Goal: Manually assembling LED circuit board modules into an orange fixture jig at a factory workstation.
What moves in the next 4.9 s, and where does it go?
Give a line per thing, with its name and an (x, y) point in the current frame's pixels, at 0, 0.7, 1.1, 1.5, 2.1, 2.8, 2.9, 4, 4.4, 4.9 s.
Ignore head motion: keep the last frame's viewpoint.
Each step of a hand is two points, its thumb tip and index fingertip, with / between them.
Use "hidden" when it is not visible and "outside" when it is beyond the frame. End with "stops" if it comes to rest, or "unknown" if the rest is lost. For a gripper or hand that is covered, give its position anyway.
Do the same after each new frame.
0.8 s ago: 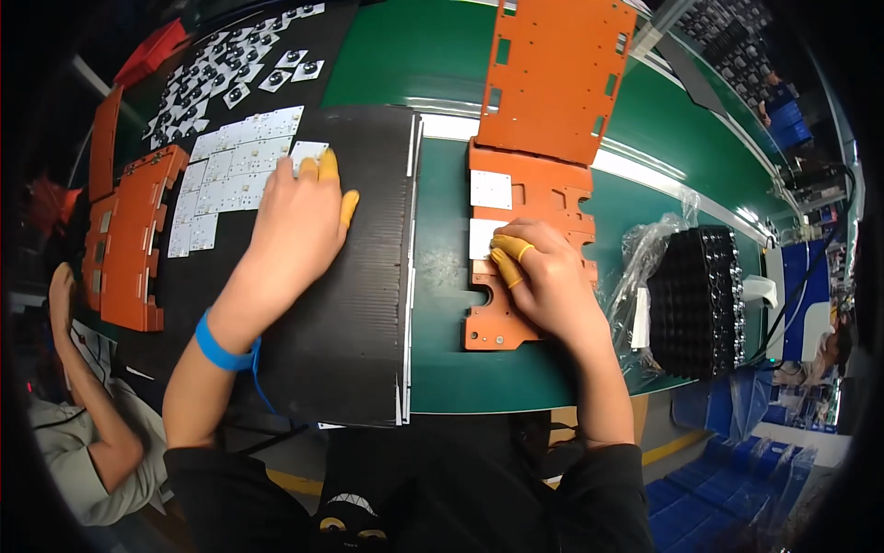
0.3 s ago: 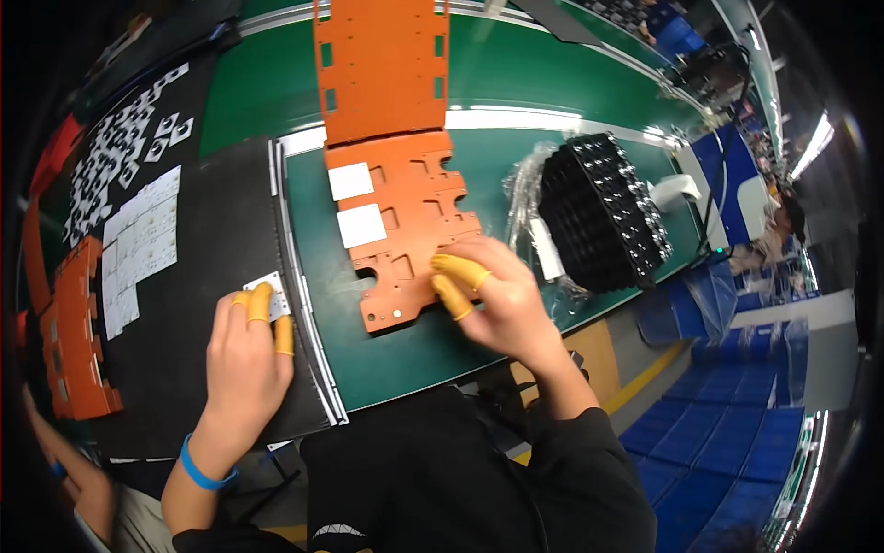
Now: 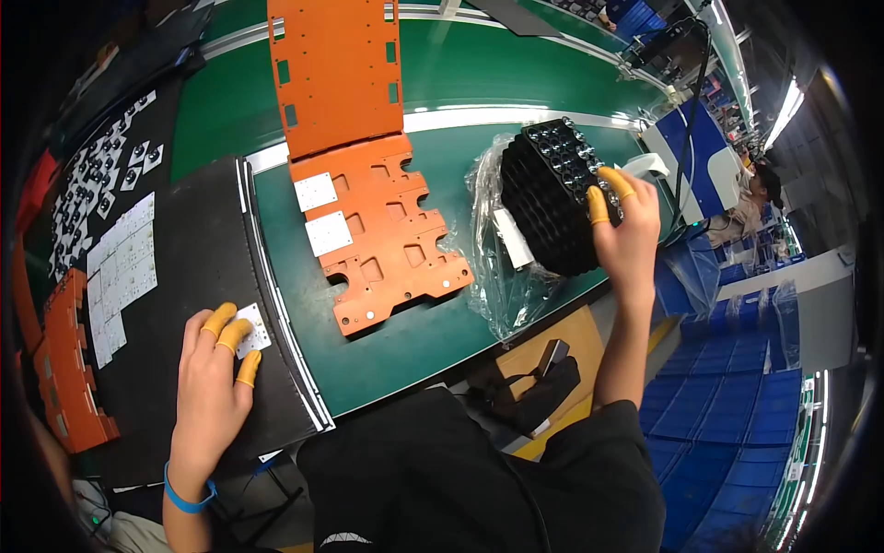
white LED circuit board: (249, 330) (241, 308) (285, 257) (280, 248) (288, 248) (288, 263) (287, 264) (295, 302) (318, 270) (339, 276)
round black lens: hidden hidden (550, 167) (310, 270) (314, 267) (307, 273) (306, 276) (303, 295) (322, 270) hidden
left hand: (246, 358)/(238, 324) (257, 312)/(263, 283) (299, 277)/(292, 229) (279, 272)/(290, 240) (284, 284)/(294, 248) (297, 293)/(305, 257) (302, 292)/(304, 255) (285, 291)/(297, 277) (307, 277)/(320, 268) (335, 281)/(333, 298)
right hand: (596, 194)/(604, 172) (585, 159)/(588, 146) (532, 174)/(531, 144) (321, 285)/(313, 258) (328, 284)/(320, 263) (327, 284)/(311, 262) (325, 287)/(310, 265) (338, 297)/(313, 276) (338, 272)/(326, 248) (364, 202)/(358, 197)

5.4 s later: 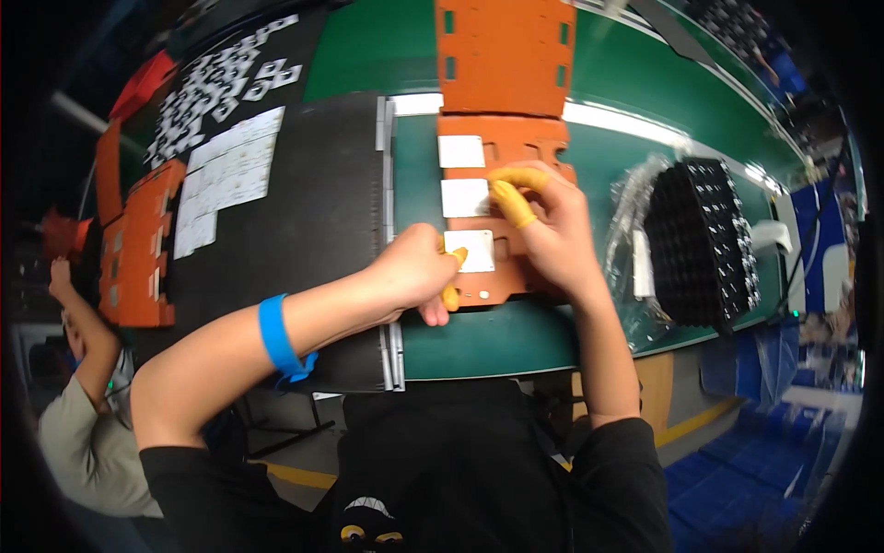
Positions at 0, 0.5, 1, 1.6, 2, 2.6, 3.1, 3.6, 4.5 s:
white LED circuit board: (250, 184) (287, 219) (331, 257) (298, 230) (408, 186) (466, 152) (494, 165) (486, 172) (478, 181)
round black lens: hidden hidden hidden (738, 225) (646, 186) (494, 173) (504, 177) (505, 182) (493, 185)
left hand: (466, 256)/(451, 275) (287, 211)/(263, 183) (332, 279)/(341, 243) (282, 247)/(293, 211) (379, 206)/(399, 196) (457, 169)/(465, 127) (481, 188)/(488, 157) (476, 190)/(492, 159) (485, 213)/(489, 175)
right hand: (502, 192)/(497, 181) (495, 190)/(491, 181) (522, 234)/(525, 222) (733, 230)/(741, 226) (647, 196)/(660, 175) (497, 190)/(500, 157) (509, 193)/(515, 170) (505, 199)/(515, 179) (501, 210)/(508, 183)

